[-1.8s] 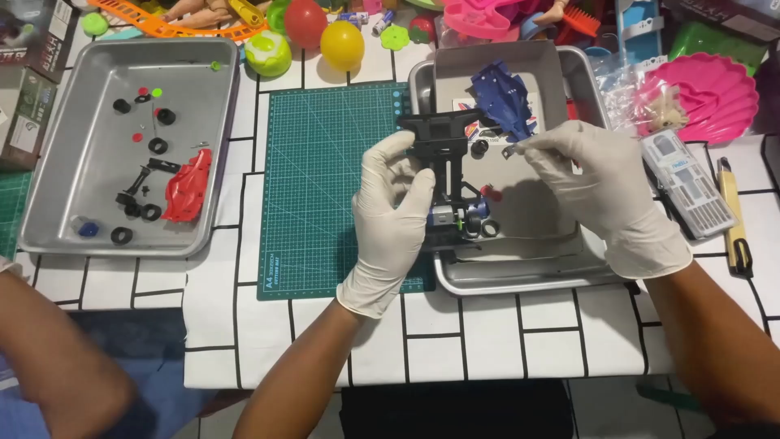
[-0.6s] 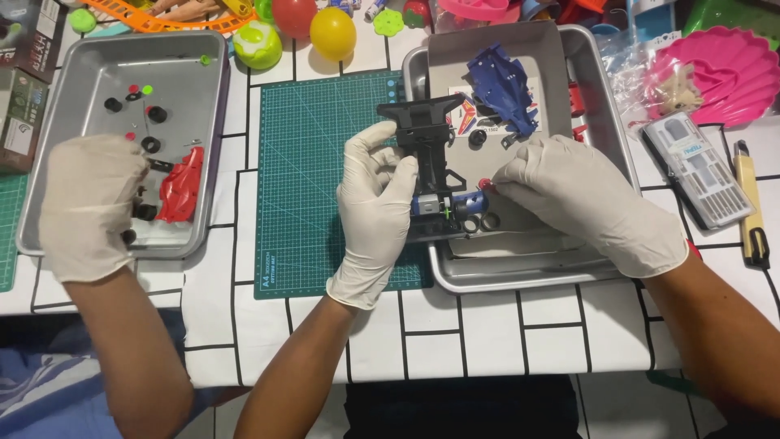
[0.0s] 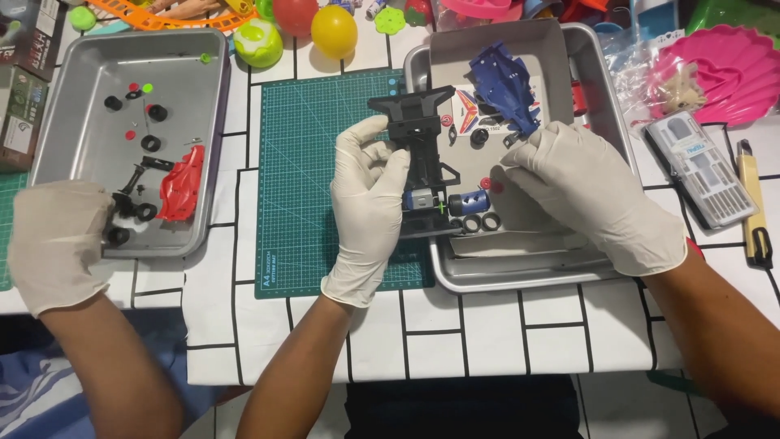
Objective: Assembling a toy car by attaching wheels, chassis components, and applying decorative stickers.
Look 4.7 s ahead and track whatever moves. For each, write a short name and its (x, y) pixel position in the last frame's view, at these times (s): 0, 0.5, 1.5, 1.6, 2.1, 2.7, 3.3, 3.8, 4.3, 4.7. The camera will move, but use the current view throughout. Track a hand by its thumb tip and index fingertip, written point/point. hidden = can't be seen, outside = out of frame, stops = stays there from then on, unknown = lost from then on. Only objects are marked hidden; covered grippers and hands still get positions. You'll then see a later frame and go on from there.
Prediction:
black toy car chassis: (422, 163) (430, 168) (445, 177) (446, 177) (449, 178) (445, 176) (450, 178) stops
left hand: (401, 155)/(383, 124) (409, 159)/(395, 126) (426, 168)/(415, 130) (425, 169)/(414, 131) (426, 172)/(414, 137) (429, 171)/(413, 133) (432, 173)/(417, 136) (432, 174)/(419, 139) stops
right hand: (510, 167)/(512, 171) (507, 165)/(491, 130) (474, 157)/(479, 123) (474, 157)/(479, 124) (472, 156)/(482, 125) (496, 145)/(499, 124) (496, 152)/(500, 123) (495, 152)/(499, 130) stops

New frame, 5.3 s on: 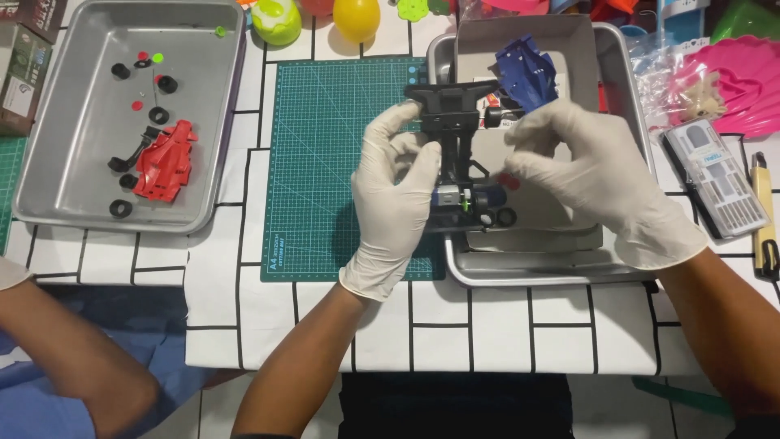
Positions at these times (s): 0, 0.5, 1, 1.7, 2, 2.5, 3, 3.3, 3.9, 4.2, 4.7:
black toy car chassis: (453, 156) (436, 144) (439, 147) (449, 166) (455, 184) (445, 163) stops
black wheel hub: (492, 117) (469, 101) (473, 106) (481, 126) (481, 122) (480, 116) (482, 115) hidden hidden hidden hidden
black wheel hub: hidden hidden hidden (533, 121) (443, 135) (425, 127) (405, 119) stops
left hand: (433, 148)/(412, 108) (413, 137)/(393, 105) (412, 140)/(395, 109) (434, 148)/(440, 129) (460, 151)/(459, 120) (423, 131)/(424, 105) (408, 131)/(409, 109) (405, 129)/(409, 106) (407, 128)/(414, 102) stops
right hand: (508, 164)/(513, 139) (502, 222)/(484, 233) (491, 222)/(470, 211) (541, 137)/(534, 114) (476, 135)/(461, 121) (506, 94)/(525, 55) (477, 117)/(471, 72) (478, 121)/(474, 81) (480, 119)/(477, 86) (480, 122)/(476, 86) (481, 127)/(476, 92)

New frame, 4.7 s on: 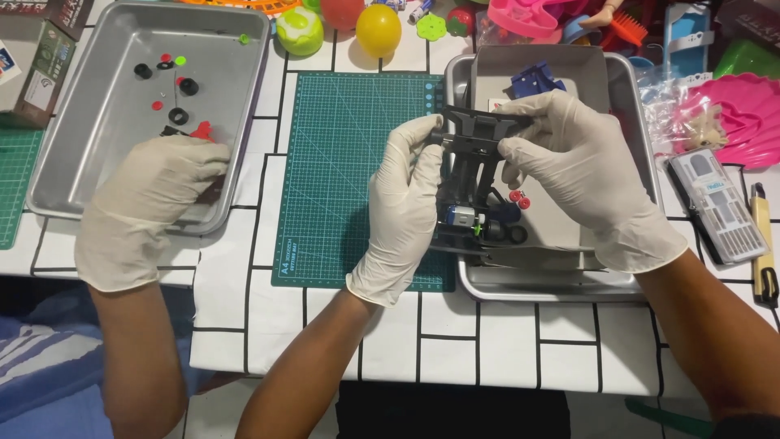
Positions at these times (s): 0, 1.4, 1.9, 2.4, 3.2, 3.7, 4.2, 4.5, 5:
black toy car chassis: (468, 179) (469, 180) (472, 169) (475, 173) (475, 172) (472, 172) (473, 175) (472, 174) (483, 164)
black wheel hub: (434, 138) (438, 138) (428, 134) (434, 136) (437, 138) (435, 138) (436, 140) (433, 139) (449, 127)
left hand: (436, 145)/(438, 120) (438, 148)/(441, 126) (429, 146)/(426, 122) (434, 148)/(431, 126) (437, 149)/(432, 125) (435, 150)/(432, 127) (437, 151)/(434, 128) (435, 152)/(430, 123) (459, 157)/(471, 139)
right hand: (502, 147)/(498, 114) (505, 145)/(496, 117) (509, 135)/(499, 128) (505, 135)/(502, 139) (500, 143)/(499, 130) (499, 141)/(492, 136) (499, 141)/(492, 138) (499, 139)/(494, 132) (514, 129)/(513, 112)

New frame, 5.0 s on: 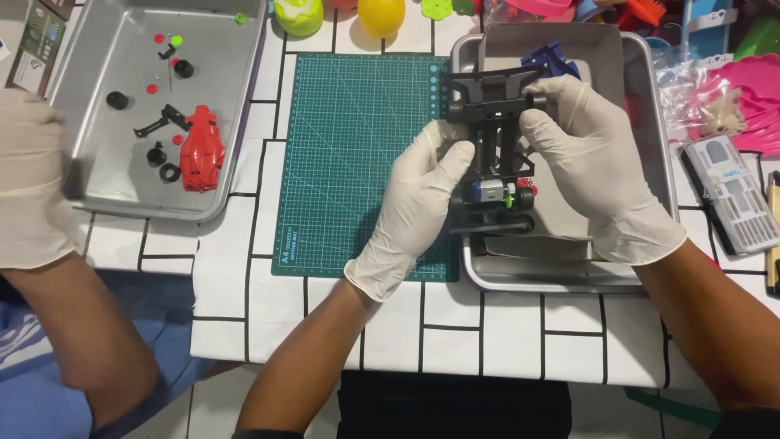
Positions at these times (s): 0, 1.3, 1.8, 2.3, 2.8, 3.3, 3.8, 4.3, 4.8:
black toy car chassis: (492, 151) (493, 164) (498, 165) (500, 169) (472, 156) (473, 164) (474, 173) stops
black wheel hub: (535, 102) hidden hidden hidden (512, 116) (514, 130) (512, 137) (515, 146) (514, 145)
black wheel hub: (457, 112) (466, 123) (483, 126) (483, 125) (441, 111) (447, 119) (440, 134) stops
black rubber tire: (524, 223) (524, 223) (524, 223) (524, 223) (524, 223) (531, 193) (538, 157) (530, 145) (528, 145)
left hand: (467, 144)/(480, 125) (481, 156)/(481, 149) (487, 160)/(485, 145) (496, 165)/(496, 146) (462, 149)/(435, 101) (456, 160)/(443, 110) (473, 152)/(441, 113) (479, 155)/(455, 122) (476, 155)/(447, 120)
right hand: (526, 114)/(525, 96) (511, 133)/(529, 109) (525, 126)/(532, 116) (528, 126)/(538, 118) (557, 159)/(562, 160) (526, 231)/(530, 213) (542, 171)/(537, 147) (527, 158)/(535, 131) (523, 156)/(544, 128)

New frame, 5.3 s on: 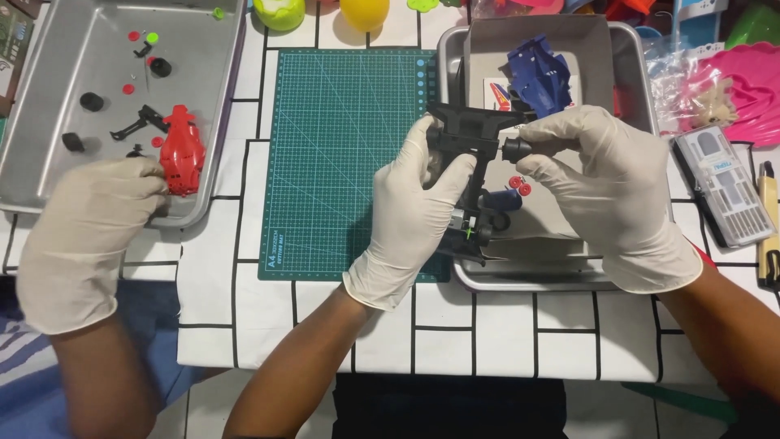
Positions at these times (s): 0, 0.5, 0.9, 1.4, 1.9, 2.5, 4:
black toy car chassis: (469, 180) (478, 178) (490, 184) (498, 189) (502, 197) (501, 194) (490, 183)
black wheel hub: (434, 138) (438, 137) (448, 144) (456, 151) (462, 154) (461, 153) (446, 158)
black rubber tire: (522, 150) (531, 155) (539, 171) (543, 181) (547, 187) (545, 181) (529, 150)
left hand: (469, 161)/(437, 118) (473, 162)/(437, 113) (484, 173)/(453, 113) (490, 181)/(462, 124) (495, 185)/(469, 127) (494, 185)/(464, 129) (484, 171)/(442, 121)
right hand: (517, 154)/(536, 133) (535, 156)/(523, 138) (551, 176)/(530, 154) (555, 189)/(537, 162) (560, 192)/(542, 174) (557, 188)/(536, 167) (514, 167)/(539, 130)

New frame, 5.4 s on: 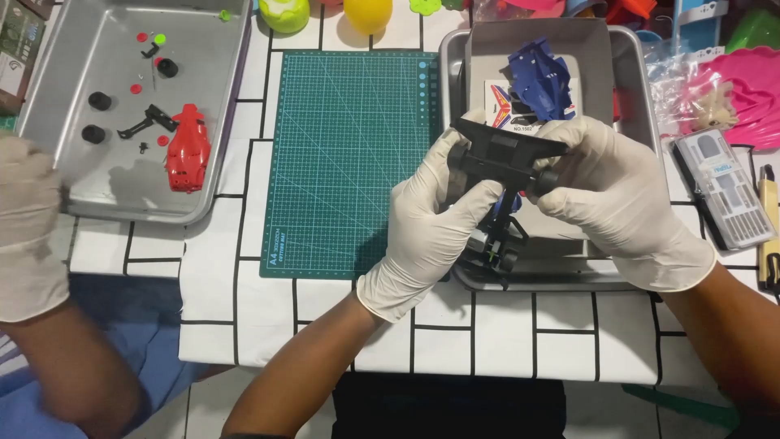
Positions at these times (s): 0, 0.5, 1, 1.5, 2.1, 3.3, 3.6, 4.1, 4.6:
black toy car chassis: (502, 195) (434, 148) (457, 160) (493, 212) (492, 202) (503, 186) (505, 192) (505, 198) (508, 202)
black wheel hub: (458, 157) (386, 118) (424, 123) hidden hidden hidden hidden hidden hidden
black rubber tire: (545, 182) (518, 151) (494, 125) (535, 203) (531, 185) hidden hidden (562, 182) (561, 189)
black rubber tire: hidden (497, 221) (514, 197) (534, 169) hidden (480, 150) (477, 154) (475, 161) (476, 166)
left hand: (494, 185)/(466, 127) (427, 128)/(394, 94) (449, 151)/(413, 98) (499, 193)/(498, 142) (492, 182)/(497, 148) (477, 166)/(478, 129) (482, 171)/(476, 129) (485, 176)/(470, 136) (482, 176)/(465, 141)
right hand: (541, 206)/(548, 156) (518, 233)/(487, 224) (515, 228)/(503, 225) (536, 183)/(542, 152) (529, 150)/(535, 117) (528, 161)/(520, 126) (527, 166)/(523, 124) (527, 178)/(522, 134) (524, 180)/(519, 134)

